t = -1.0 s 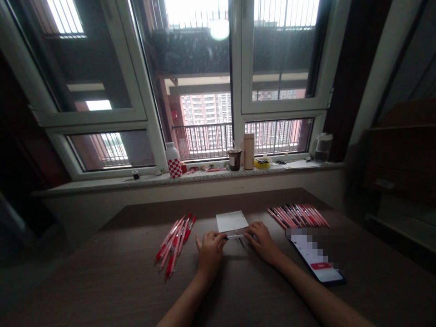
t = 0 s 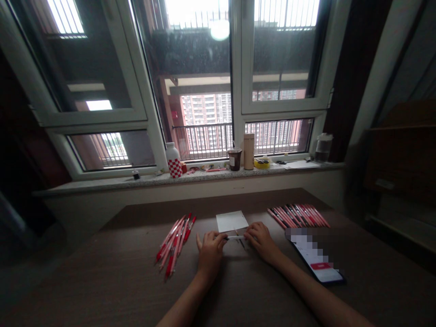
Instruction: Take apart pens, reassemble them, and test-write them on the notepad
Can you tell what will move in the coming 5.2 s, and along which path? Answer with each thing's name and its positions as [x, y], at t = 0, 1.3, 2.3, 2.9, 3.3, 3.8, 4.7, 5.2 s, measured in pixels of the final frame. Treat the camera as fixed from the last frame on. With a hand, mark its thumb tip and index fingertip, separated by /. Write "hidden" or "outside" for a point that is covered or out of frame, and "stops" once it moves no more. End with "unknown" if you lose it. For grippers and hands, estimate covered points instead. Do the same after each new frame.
right hand: [245, 234]/[245, 238] [244, 236]/[246, 238] [246, 233]/[246, 234] [248, 236]/[249, 233] [250, 238]/[256, 238] [251, 238]/[255, 237] [251, 234]/[252, 235] [251, 233]/[251, 234]

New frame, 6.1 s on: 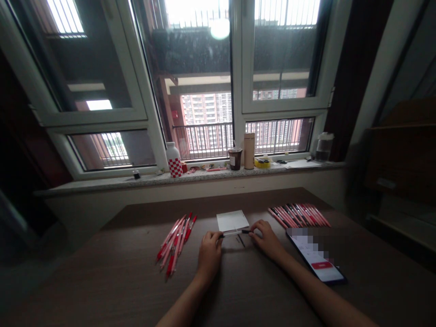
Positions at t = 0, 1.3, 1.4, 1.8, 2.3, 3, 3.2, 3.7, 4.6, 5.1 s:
clear pen barrel tube: [235, 232] [235, 237] [235, 237] [235, 237] [234, 234] [231, 234] [231, 234] [231, 234] [229, 233] [226, 232]
black pen grip sleeve: [245, 232] [241, 236] [241, 236] [241, 236] [239, 232] [237, 231] [237, 231] [237, 231] [234, 231] [231, 229]
black ink refill: [240, 240] [240, 240] [240, 240] [240, 240] [240, 240] [240, 239] [241, 238] [241, 237] [247, 229] [246, 227]
right hand: [252, 233]/[252, 233] [247, 236]/[247, 235] [247, 237]/[247, 236] [247, 237]/[246, 235] [247, 236]/[246, 231] [246, 244]/[247, 242] [248, 243]/[247, 241] [249, 240]/[247, 240] [256, 230]/[254, 231] [259, 228]/[256, 229]

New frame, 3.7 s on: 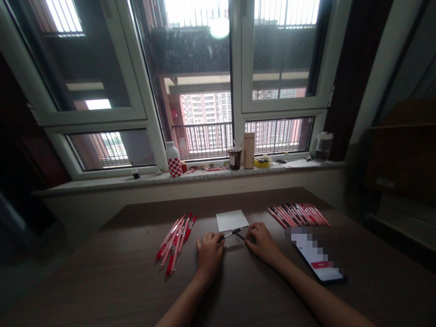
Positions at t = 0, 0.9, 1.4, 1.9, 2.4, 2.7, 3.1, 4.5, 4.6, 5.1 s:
black ink refill: [241, 237] [247, 229] [246, 227] [246, 227] [246, 228] [245, 230] [244, 232] [245, 233] [245, 233] hidden
left hand: [222, 241]/[225, 236] [218, 240]/[222, 235] [217, 240]/[220, 236] [215, 240]/[219, 237] [214, 240]/[218, 236] [213, 240]/[218, 235] [218, 240]/[222, 235] [223, 241]/[227, 236] [223, 240]/[227, 236] [218, 239]/[220, 235]
right hand: [248, 240]/[247, 239] [256, 229]/[254, 231] [258, 227]/[256, 228] [259, 227]/[256, 228] [258, 228]/[256, 229] [257, 229]/[255, 230] [252, 230]/[250, 232] [249, 232]/[246, 233] [249, 232]/[246, 233] [248, 237]/[245, 235]

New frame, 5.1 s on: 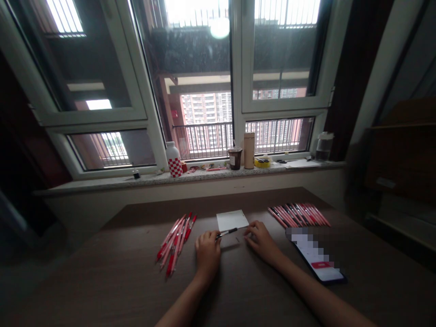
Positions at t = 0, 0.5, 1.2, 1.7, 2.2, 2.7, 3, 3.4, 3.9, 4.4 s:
small metal pen spring: [238, 240] [238, 240] [239, 241] [241, 239] [244, 235] [248, 232] [247, 231] stops

